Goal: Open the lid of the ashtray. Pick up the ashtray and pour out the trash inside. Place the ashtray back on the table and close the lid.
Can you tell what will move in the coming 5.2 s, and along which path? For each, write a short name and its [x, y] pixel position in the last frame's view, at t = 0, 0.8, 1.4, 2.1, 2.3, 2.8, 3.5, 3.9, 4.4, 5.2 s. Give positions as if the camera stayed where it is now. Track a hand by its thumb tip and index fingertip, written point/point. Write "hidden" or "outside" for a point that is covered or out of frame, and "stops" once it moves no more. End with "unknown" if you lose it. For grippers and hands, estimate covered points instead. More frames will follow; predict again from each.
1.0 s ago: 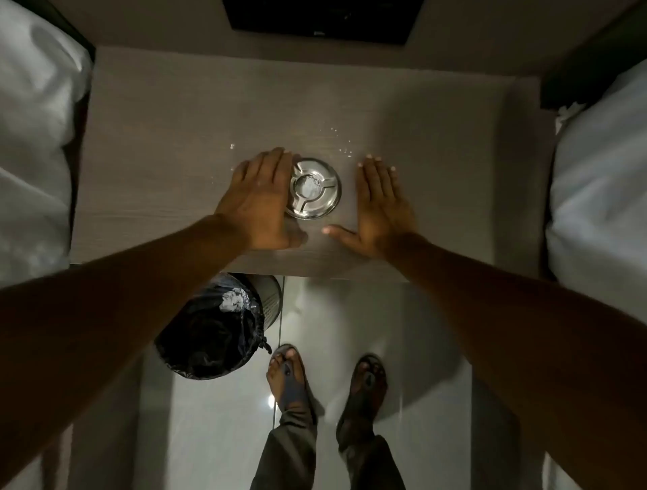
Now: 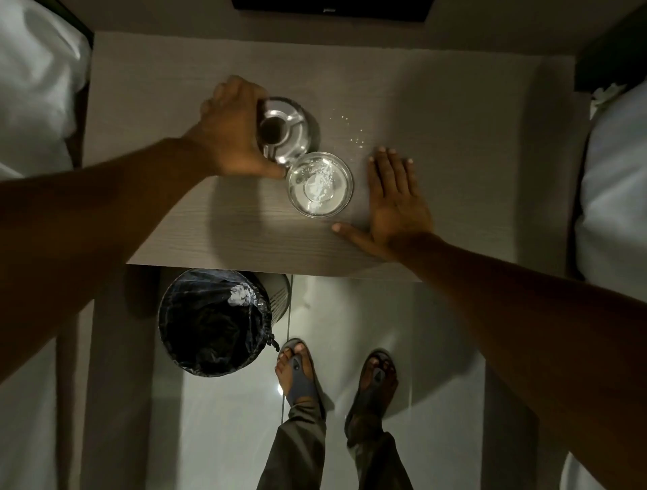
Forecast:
round steel ashtray bowl: [319, 184] [321, 185] [309, 188] [216, 319] [223, 309] [230, 302] [235, 298] [238, 304] [233, 305] [310, 186]
left hand: [284, 182]/[268, 109] [300, 228]/[313, 214] [289, 236]/[306, 221] [194, 337]/[196, 323] [201, 323]/[203, 310] [208, 317]/[212, 304] [210, 311]/[217, 298] [214, 316]/[217, 306] [209, 317]/[214, 308] [308, 227]/[318, 212]

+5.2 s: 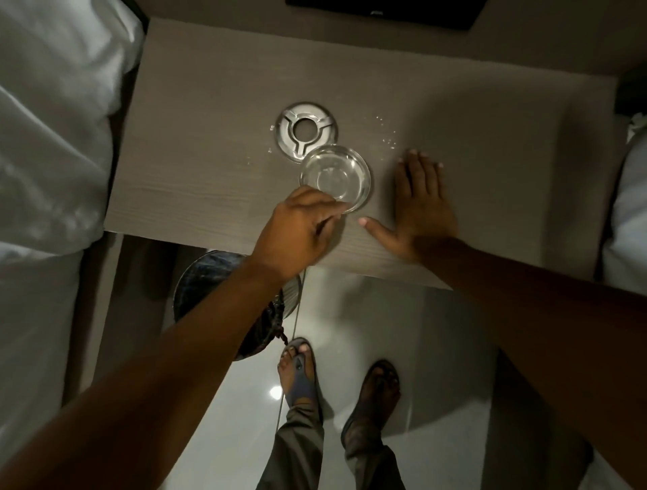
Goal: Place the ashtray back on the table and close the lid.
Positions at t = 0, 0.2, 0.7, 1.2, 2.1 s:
round steel ashtray lid with center hole: [305, 130] [305, 130] [305, 130] [313, 128] [366, 178]
round steel ashtray bowl: [337, 179] [344, 175] [357, 174] [357, 174] hidden
left hand: [331, 219]/[342, 204] [338, 210]/[349, 199] [333, 204]/[335, 168] [319, 174]/[329, 104] [370, 218]/[376, 143]

